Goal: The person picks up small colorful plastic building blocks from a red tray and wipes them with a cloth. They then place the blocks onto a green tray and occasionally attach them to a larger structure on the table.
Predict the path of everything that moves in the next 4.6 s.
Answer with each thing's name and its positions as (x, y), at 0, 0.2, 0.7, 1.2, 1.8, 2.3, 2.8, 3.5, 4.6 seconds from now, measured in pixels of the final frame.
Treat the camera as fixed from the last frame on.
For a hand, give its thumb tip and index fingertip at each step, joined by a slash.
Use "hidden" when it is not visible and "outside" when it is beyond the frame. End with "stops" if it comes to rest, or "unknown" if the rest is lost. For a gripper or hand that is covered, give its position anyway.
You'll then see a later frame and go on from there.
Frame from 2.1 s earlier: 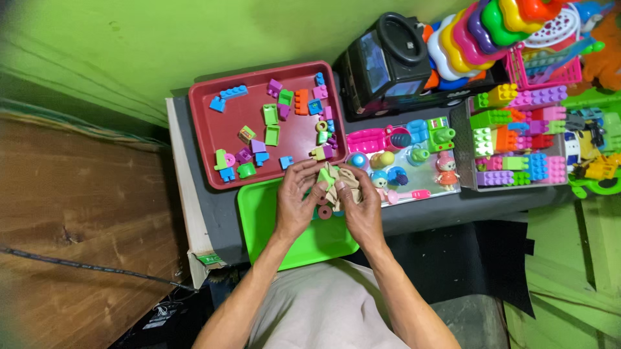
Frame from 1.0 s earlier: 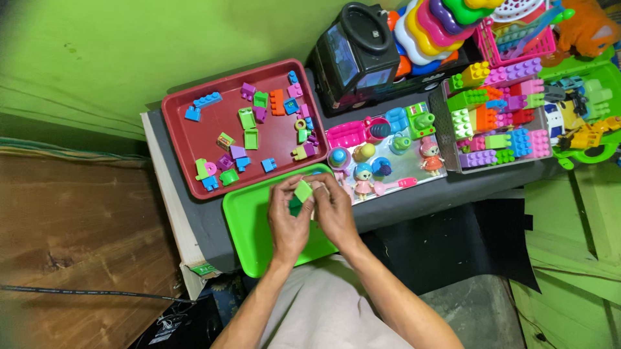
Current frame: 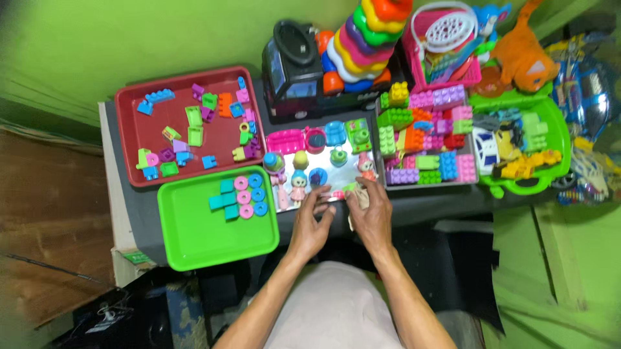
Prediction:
beige cloth: (360, 201) (352, 184) (351, 180) (341, 190) (253, 189) (225, 184) (238, 178) (251, 169) (239, 166)
light green square block: (349, 189) (344, 179) (342, 177) stops
pale yellow block: (239, 153) (239, 153) (239, 153) (239, 153) (239, 153) (239, 153) (239, 153) hidden (231, 171)
left hand: (332, 209)/(328, 188) (331, 211)/(325, 190) (319, 222)/(309, 203) (342, 217)/(332, 197) (247, 200)/(248, 195) (180, 162)/(162, 145) (205, 131)/(181, 101) (249, 150)/(250, 132) (225, 177)/(235, 162)
right hand: (347, 192)/(358, 178) (342, 182)/(353, 170) (335, 181)/(350, 168) (342, 177)/(345, 175) (253, 196)/(255, 189) (226, 188)/(231, 182) (237, 182)/(245, 177) (250, 171)/(260, 168) (234, 158)/(236, 159)

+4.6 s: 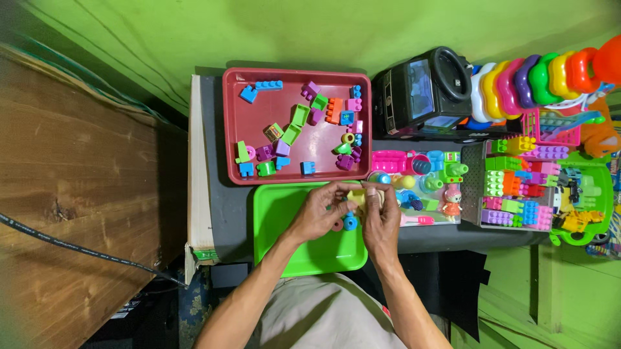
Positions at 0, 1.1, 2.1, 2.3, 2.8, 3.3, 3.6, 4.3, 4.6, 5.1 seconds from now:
beige cloth: (372, 197) (377, 205) (395, 210) (403, 211) (436, 199) (451, 200) (496, 219) (513, 206) (540, 211) (447, 210)
pale yellow block: (356, 199) (355, 214) (377, 233) (383, 223) (408, 212) (417, 183) (453, 195) (483, 197) stops
left hand: (354, 206)/(360, 189) (354, 226)/(357, 221) (389, 247)/(387, 239) (397, 237)/(401, 228) (431, 229)/(426, 215) (429, 200)/(427, 199) (465, 206)/(462, 208) (475, 218)/(465, 202) (475, 222)/(468, 208) (433, 223)/(433, 213)
right hand: (370, 189)/(364, 188) (369, 188)/(367, 206) (392, 194)/(381, 205) (399, 200)/(385, 208) (442, 189)/(423, 198) (448, 198)/(443, 187) (488, 213)/(489, 201) (507, 207)/(513, 194) (531, 202)/(529, 200) (443, 220)/(440, 194)

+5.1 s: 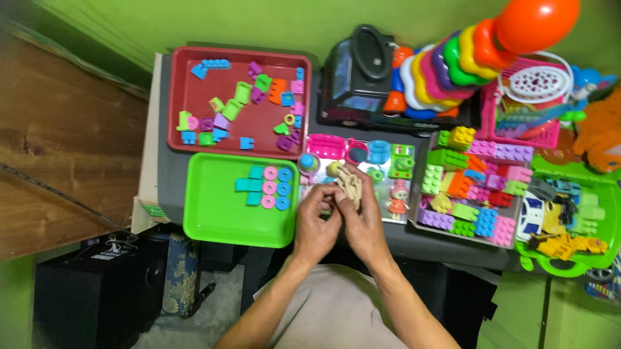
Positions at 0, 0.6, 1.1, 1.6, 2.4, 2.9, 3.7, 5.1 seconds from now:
beige cloth: (349, 185) (303, 161) (288, 165) (344, 182) (421, 229) (417, 244) (495, 208) (476, 195)
small bright green block: (281, 128) (273, 126) (294, 156) (321, 193) (417, 254) (409, 231) (483, 195) (459, 186)
left hand: (343, 200)/(343, 190) (270, 134)/(277, 112) (282, 184)/(285, 173) (323, 203)/(323, 188) (422, 263)/(422, 243) (403, 219)/(396, 216) (461, 208)/(453, 179) (448, 194)/(443, 181)
right hand: (340, 194)/(346, 168) (298, 160)/(303, 158) (278, 149)/(282, 153) (334, 166)/(329, 177) (438, 214)/(423, 217) (417, 231)/(413, 224) (489, 199)/(494, 190) (467, 189)/(470, 182)

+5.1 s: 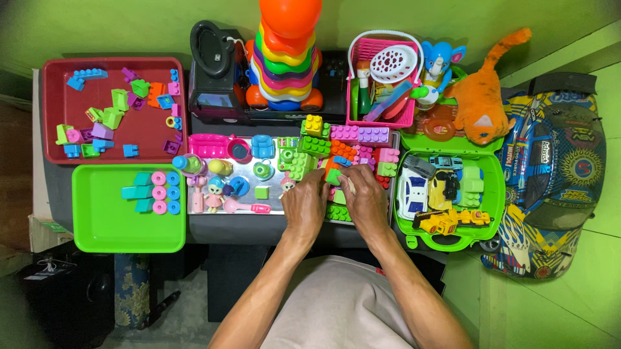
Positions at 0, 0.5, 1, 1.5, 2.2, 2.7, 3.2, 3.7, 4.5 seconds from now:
beige cloth: (348, 183) (333, 195) (219, 191) (163, 177) (135, 171) (148, 171) (120, 177) (163, 183) (274, 198)
light green long block: (113, 118) (113, 118) (113, 118) (113, 118) (130, 131) (126, 132) (135, 156) (146, 188) (256, 198)
light green block with sticker: (94, 114) (94, 114) (94, 114) (94, 114) (114, 130) (118, 131) stops
blue square block: (165, 101) (165, 101) (165, 101) (167, 117) (156, 138) stops
left hand: (327, 185)/(321, 172) (330, 215)/(321, 183) (210, 206)/(200, 187) (172, 132)/(177, 112) (134, 138)/(107, 115) (122, 129)/(119, 122) (128, 183)/(122, 172) (157, 183)/(153, 181) (259, 197)/(258, 192)
right hand: (339, 179)/(341, 171) (348, 173)/(342, 175) (228, 193)/(228, 175) (165, 179)/(172, 162) (136, 171)/(144, 158) (150, 172)/(158, 160) (125, 171)/(124, 158) (159, 170)/(162, 168) (273, 186)/(276, 183)

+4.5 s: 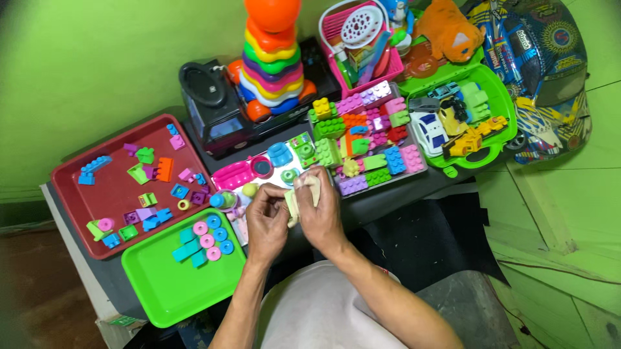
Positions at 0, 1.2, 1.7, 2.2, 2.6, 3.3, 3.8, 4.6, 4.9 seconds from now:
beige cloth: (306, 194) (401, 168) (400, 169) (403, 169) (402, 170) (397, 170) (394, 170) (420, 165) (384, 176)
light green long block: (290, 202) (394, 159) (388, 162) (390, 163) (387, 165) (385, 163) (385, 160) (389, 169) (389, 169)
left hand: (290, 202)/(289, 197) (386, 178)/(379, 148) (386, 182)/(378, 148) (386, 184)/(378, 149) (387, 184)/(377, 150) (384, 183)/(376, 150) (385, 182)/(378, 149) (389, 183)/(381, 153) (371, 185)/(365, 170)
right hand: (301, 183)/(302, 180) (390, 167)/(401, 150) (393, 166)/(393, 150) (398, 169)/(397, 149) (395, 169)/(393, 150) (387, 169)/(391, 151) (387, 169)/(390, 151) (411, 152)/(411, 147) (405, 162)/(371, 154)

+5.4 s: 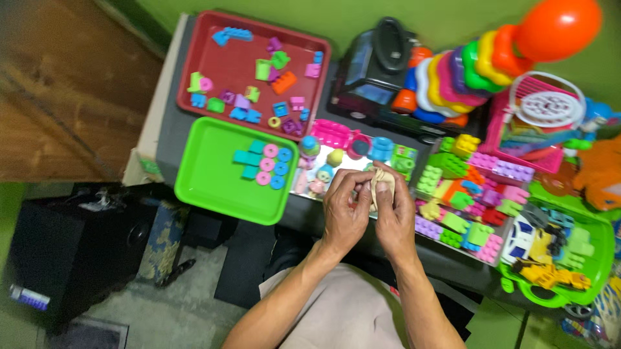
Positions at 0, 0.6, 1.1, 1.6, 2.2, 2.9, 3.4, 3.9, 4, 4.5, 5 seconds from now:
beige cloth: (381, 186) (258, 130) (270, 128) (298, 129) (359, 158) (432, 210) (462, 224) (485, 236) (482, 237) (502, 226) (499, 218)
light green block with sticker: (252, 93) (252, 93) (254, 94) (278, 138) (332, 161) (405, 203) (437, 209) (471, 213) (468, 212) (492, 211) (482, 205)
left hand: (367, 184)/(371, 173) (221, 125)/(210, 104) (252, 101)/(247, 77) (270, 139)/(276, 122) (325, 153)/(336, 143) (408, 185)/(412, 187) (436, 182)/(438, 185) (470, 210)/(467, 206) (464, 208)/(465, 207) (454, 209)/(452, 203) (447, 207)/(445, 200)
right hand: (380, 181)/(375, 163) (266, 118)/(261, 115) (274, 120)/(273, 116) (290, 116)/(282, 122) (361, 150)/(344, 147) (433, 200)/(428, 189) (443, 218)/(459, 204) (475, 220)/(478, 210) (467, 222)/(477, 208) (492, 223)/(511, 205) (489, 217)/(503, 207)

